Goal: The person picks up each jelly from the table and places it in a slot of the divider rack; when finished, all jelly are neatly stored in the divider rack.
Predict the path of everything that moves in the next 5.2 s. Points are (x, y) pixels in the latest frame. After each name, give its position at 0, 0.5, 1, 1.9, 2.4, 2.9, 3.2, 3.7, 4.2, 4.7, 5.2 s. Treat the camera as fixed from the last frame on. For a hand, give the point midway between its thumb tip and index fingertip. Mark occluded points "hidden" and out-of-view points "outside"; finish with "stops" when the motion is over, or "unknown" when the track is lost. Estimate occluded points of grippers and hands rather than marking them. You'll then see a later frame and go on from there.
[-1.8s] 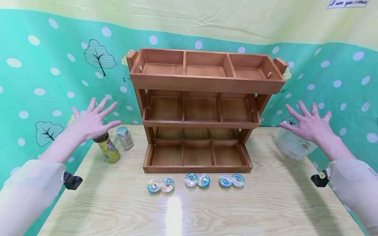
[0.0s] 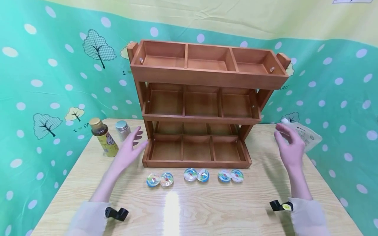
blue jelly cup: (237, 176) (237, 176) (237, 176) (237, 176) (238, 176) (242, 172) (237, 166) (216, 154) (188, 143) (167, 137) (159, 143)
left hand: (140, 134) (145, 146) stops
right hand: (276, 128) (248, 148) (237, 170) (234, 179) (235, 180) (238, 175) (233, 168) (212, 156) (183, 144) (162, 140) (153, 145)

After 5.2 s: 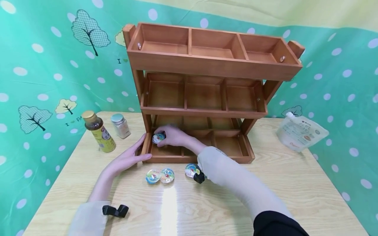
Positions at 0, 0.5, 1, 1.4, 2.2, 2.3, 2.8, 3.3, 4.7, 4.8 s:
blue jelly cup: (227, 172) (227, 172) (227, 172) (227, 172) (227, 172) (227, 172) (227, 172) (228, 172) (174, 139) (172, 139)
right hand: (152, 140) (152, 141) (162, 135) (183, 146) (218, 167) (219, 170) (224, 175) (225, 176) (168, 141) (166, 141)

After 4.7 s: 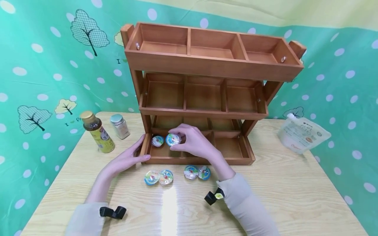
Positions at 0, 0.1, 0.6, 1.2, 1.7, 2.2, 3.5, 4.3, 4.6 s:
blue jelly cup: (173, 140) (171, 140) (169, 145) (169, 148) stops
right hand: (167, 142) (165, 142) (163, 147) (163, 148) (165, 147) (178, 151) (198, 172) (201, 176) (205, 174)

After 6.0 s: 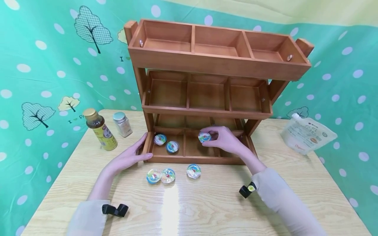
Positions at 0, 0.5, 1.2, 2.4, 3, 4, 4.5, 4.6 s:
blue jelly cup: (204, 137) (193, 137) stops
blue jelly cup: (194, 171) (194, 171) (194, 171) (194, 171) (194, 171) (195, 172) (204, 150) (204, 146)
right hand: (199, 139) (189, 139) (188, 140) (199, 151) (188, 174) (189, 176) (197, 154) (198, 149)

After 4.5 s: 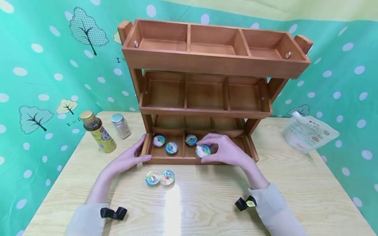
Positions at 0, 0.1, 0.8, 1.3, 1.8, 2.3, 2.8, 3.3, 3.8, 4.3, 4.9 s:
right hand: (196, 155) (197, 150) (198, 146) (197, 148) (198, 150) (198, 149) (193, 143) (163, 153) (157, 176) (159, 181) (164, 179)

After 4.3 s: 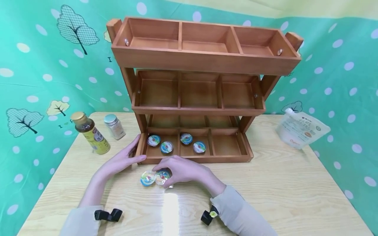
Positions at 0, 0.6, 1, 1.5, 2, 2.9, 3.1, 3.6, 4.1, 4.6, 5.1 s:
blue and yellow jelly cup: (162, 177) (166, 175) (168, 174) (186, 161) (214, 141) (218, 139) stops
right hand: (154, 181) (159, 178) (160, 178) (179, 165) (208, 143) (213, 140) (213, 141) (214, 140) (212, 136) (170, 147) (143, 173)

